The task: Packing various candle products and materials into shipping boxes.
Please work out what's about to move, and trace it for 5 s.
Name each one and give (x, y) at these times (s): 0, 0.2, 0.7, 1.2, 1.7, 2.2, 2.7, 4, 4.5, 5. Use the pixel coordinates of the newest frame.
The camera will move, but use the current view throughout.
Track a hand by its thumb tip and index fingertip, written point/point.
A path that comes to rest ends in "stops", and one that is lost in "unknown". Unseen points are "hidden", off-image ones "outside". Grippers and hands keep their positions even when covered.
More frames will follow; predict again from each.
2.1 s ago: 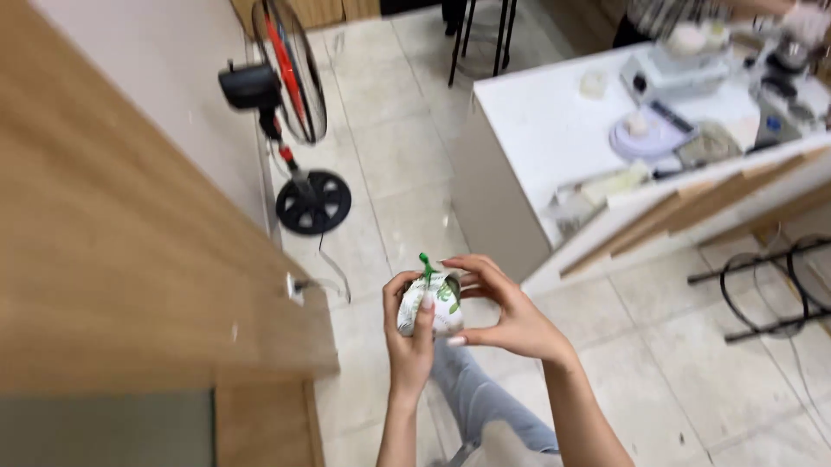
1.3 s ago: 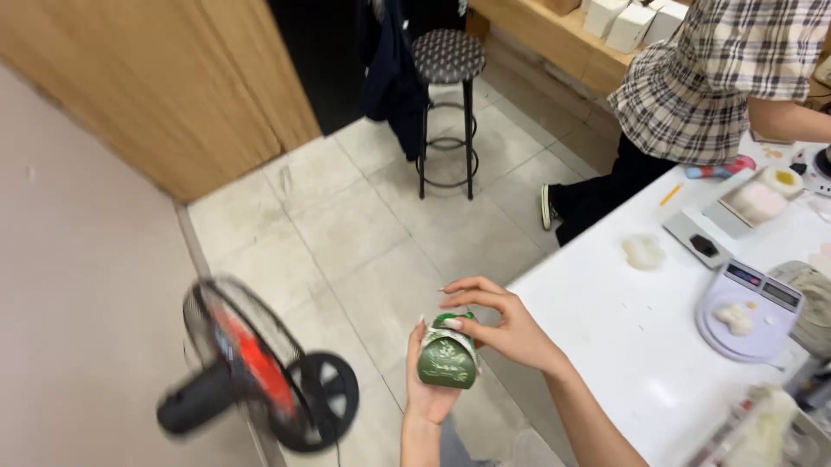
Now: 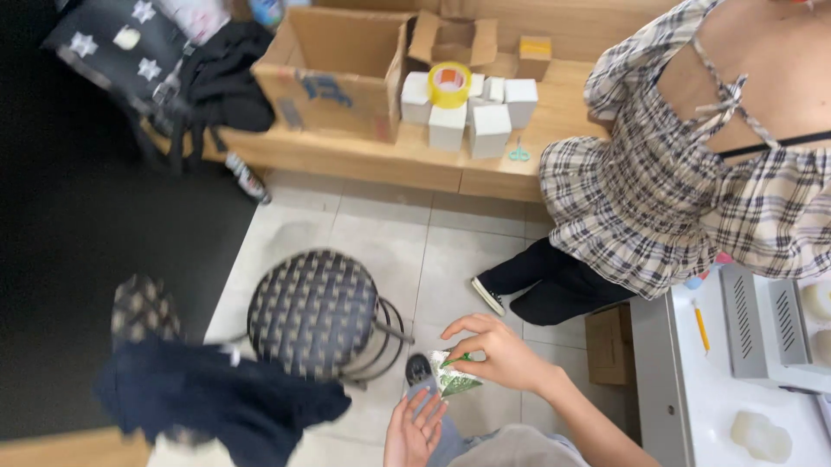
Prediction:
green and white gift box with ribbon: (454, 374) (454, 270) (497, 161) (517, 86) (517, 89) (524, 89) stops
small white cardboard box with brown interior: (490, 131) (490, 131) (490, 131) (490, 131) (496, 124) (451, 17) (399, 11) (436, 59) (514, 124) (497, 58)
clear bubble wrap pouch: hidden hidden hidden hidden hidden hidden hidden (422, 32) (510, 106) (495, 38)
left hand: (401, 401)/(423, 395) (383, 297)/(403, 297) (463, 181)/(461, 179) (490, 127)/(492, 96) (496, 124)/(492, 82) outside outside outside (479, 4)/outside (465, 27)/(475, 45)
right hand: (456, 374)/(452, 368) (452, 260)/(448, 251) (502, 127)/(502, 121) (530, 52)/(533, 49) (523, 54)/(526, 51) outside outside (475, 70)/(468, 73) (532, 98)/(510, 88) (505, 25)/(535, 5)

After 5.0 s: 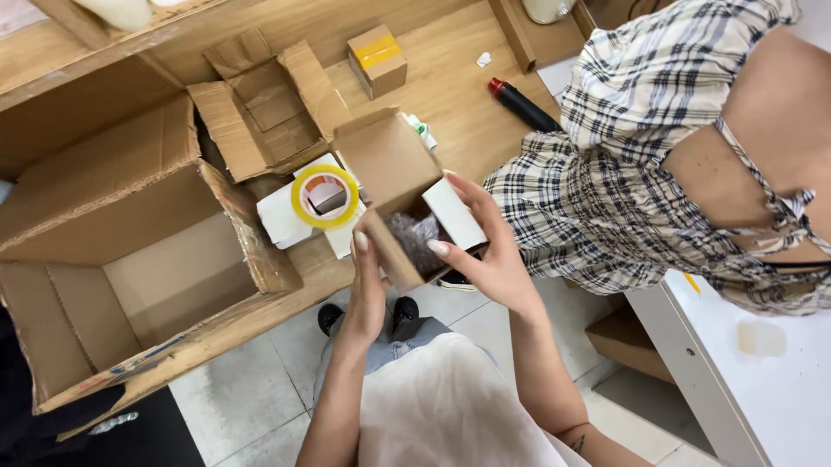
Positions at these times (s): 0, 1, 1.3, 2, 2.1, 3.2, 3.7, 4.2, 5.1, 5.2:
small white cardboard box with brown interior: (418, 233) (246, 235) (185, 232) (365, 299) (400, 305) (425, 192) stops
clear bubble wrap pouch: (415, 239) (250, 235) (204, 236) (472, 239) (492, 238) (525, 228) (395, 227) (234, 222) (64, 276) (80, 284)
left hand: (357, 241)/(365, 213) (211, 253)/(219, 221) (175, 251)/(170, 219) (330, 297)/(353, 279) (365, 294)/(373, 275) (427, 207)/(437, 210) (369, 249)/(355, 193) (203, 240)/(253, 234) outside/(57, 237) (13, 282)/(92, 244)
right hand: (435, 246)/(452, 177) (296, 195)/(300, 159) (206, 270)/(204, 225) (504, 264)/(531, 230) (528, 260)/(558, 230) (559, 217)/(560, 213) (432, 207)/(426, 200) (272, 212)/(273, 207) (77, 276)/(112, 233) (85, 275)/(111, 237)

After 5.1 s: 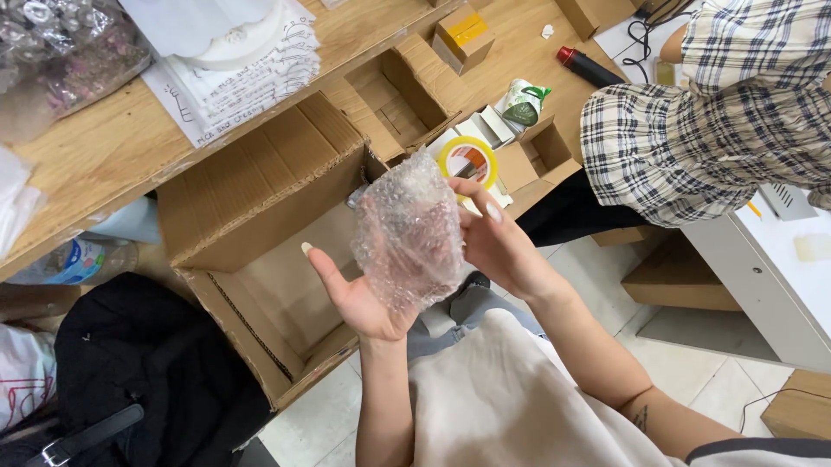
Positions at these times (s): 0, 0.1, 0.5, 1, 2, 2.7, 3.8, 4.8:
green and white gift box with ribbon: (522, 104) (522, 104) (522, 104) (522, 104) (522, 104) (522, 104) (522, 106) (488, 137)
clear bubble wrap pouch: (409, 233) (408, 244) (390, 244) (375, 224) (560, 121) (584, 132) (558, 120) (479, 133)
left hand: (306, 253)/(382, 200) (308, 261)/(387, 209) (326, 296)/(339, 213) (397, 260)/(371, 205) (664, 169)/(620, 128) (564, 161)/(561, 139) (544, 135)/(533, 115) (485, 155)/(468, 123)
right hand: (492, 213)/(445, 185) (485, 215)/(435, 192) (505, 199)/(463, 171) (413, 283)/(430, 217) (580, 108)/(588, 82) (599, 120)/(590, 95) (552, 87)/(558, 80) (549, 91)/(553, 96)

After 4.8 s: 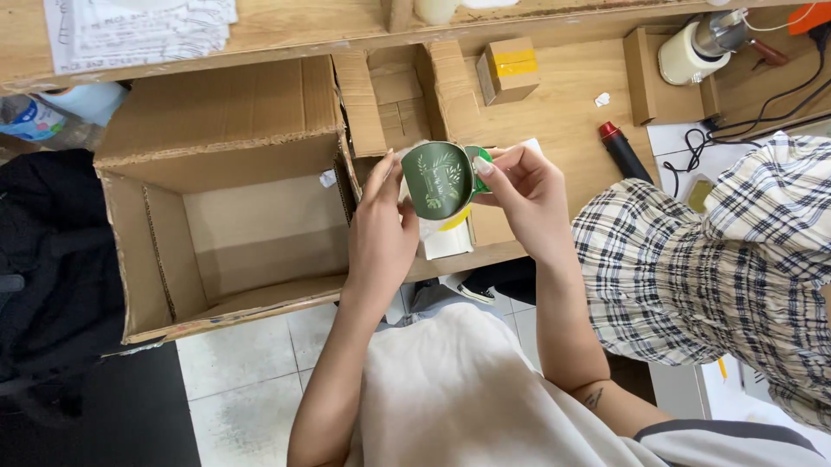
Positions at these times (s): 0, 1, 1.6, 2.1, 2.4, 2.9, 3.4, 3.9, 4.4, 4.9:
green and white gift box with ribbon: (440, 180) (402, 188) (379, 197) (397, 247) (363, 217) (356, 187) (375, 208) stops
clear bubble wrap pouch: (406, 175) (309, 191) (294, 130) (326, 212) (320, 192) (284, 218) (300, 176) (319, 170) (316, 186) (304, 199)
left hand: (404, 200)/(400, 161) (379, 190)/(364, 154) (394, 225)/(345, 159) (303, 226)/(313, 189) (314, 233)/(320, 192) (322, 238)/(297, 182) (336, 229)/(312, 153) (331, 234)/(327, 160) (338, 231)/(324, 181) (345, 240)/(330, 191)
right hand: (486, 166)/(490, 174) (430, 199)/(441, 204) (415, 201)/(424, 205) (428, 224)/(431, 225) (396, 204)/(395, 206) (381, 187)/(383, 195) (401, 194)/(406, 199) (405, 197)/(415, 201) (400, 200)/(414, 171) (360, 226)/(380, 176)

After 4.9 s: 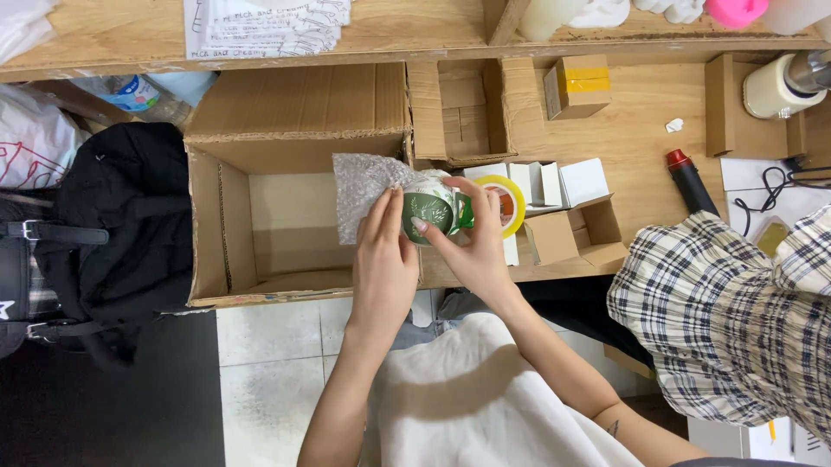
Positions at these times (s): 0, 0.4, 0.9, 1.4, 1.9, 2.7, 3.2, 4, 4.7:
green and white gift box with ribbon: (432, 213) (437, 205) (434, 204) (405, 233) (382, 242) (304, 224) (261, 225) (258, 205) (282, 195)
clear bubble wrap pouch: (373, 193) (360, 185) (371, 169) (368, 176) (353, 184) (287, 177) (283, 173) (252, 162) (297, 159)
left hand: (405, 237)/(398, 188) (418, 238)/(412, 186) (446, 261)/(399, 203) (418, 263)/(390, 214) (400, 268)/(355, 217) (337, 237)/(270, 204) (258, 226)/(255, 209) (245, 211)/(262, 199) (259, 196)/(271, 194)
right hand: (422, 226)/(448, 180) (427, 219)/(456, 181) (424, 234)/(493, 174) (436, 210)/(455, 148) (408, 215)/(403, 198) (357, 221)/(359, 214) (267, 260)/(285, 224) (243, 226)/(239, 214) (283, 212)/(288, 204)

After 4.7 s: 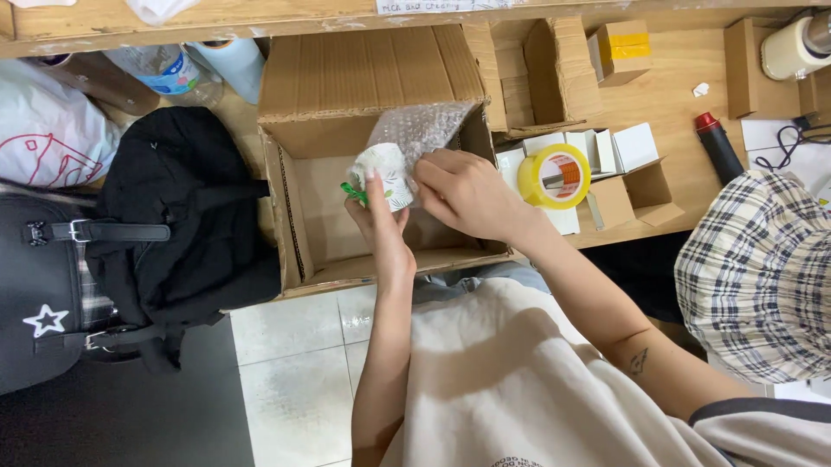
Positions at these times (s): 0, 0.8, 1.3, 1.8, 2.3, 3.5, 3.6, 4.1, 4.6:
green and white gift box with ribbon: (382, 178) (423, 162) (422, 185) (412, 182) (404, 185) (408, 196) (402, 200) (389, 176) (411, 171)
clear bubble wrap pouch: (415, 137) (448, 135) (425, 164) (413, 155) (409, 160) (408, 196) (402, 200) (383, 172) (405, 167)
left hand: (368, 180)/(361, 179) (441, 185)/(391, 159) (428, 189)/(391, 190) (419, 180)/(383, 190) (414, 187)/(376, 188) (393, 202)/(382, 195) (384, 193)/(378, 189) (373, 164)/(337, 162) (369, 186)/(382, 169)
right hand: (420, 193)/(427, 183) (461, 162)/(459, 174) (449, 162)/(451, 173) (443, 170)/(451, 167) (439, 192)/(446, 185) (415, 185)/(411, 178) (409, 192)/(409, 185) (408, 163)/(408, 156) (444, 165)/(446, 161)

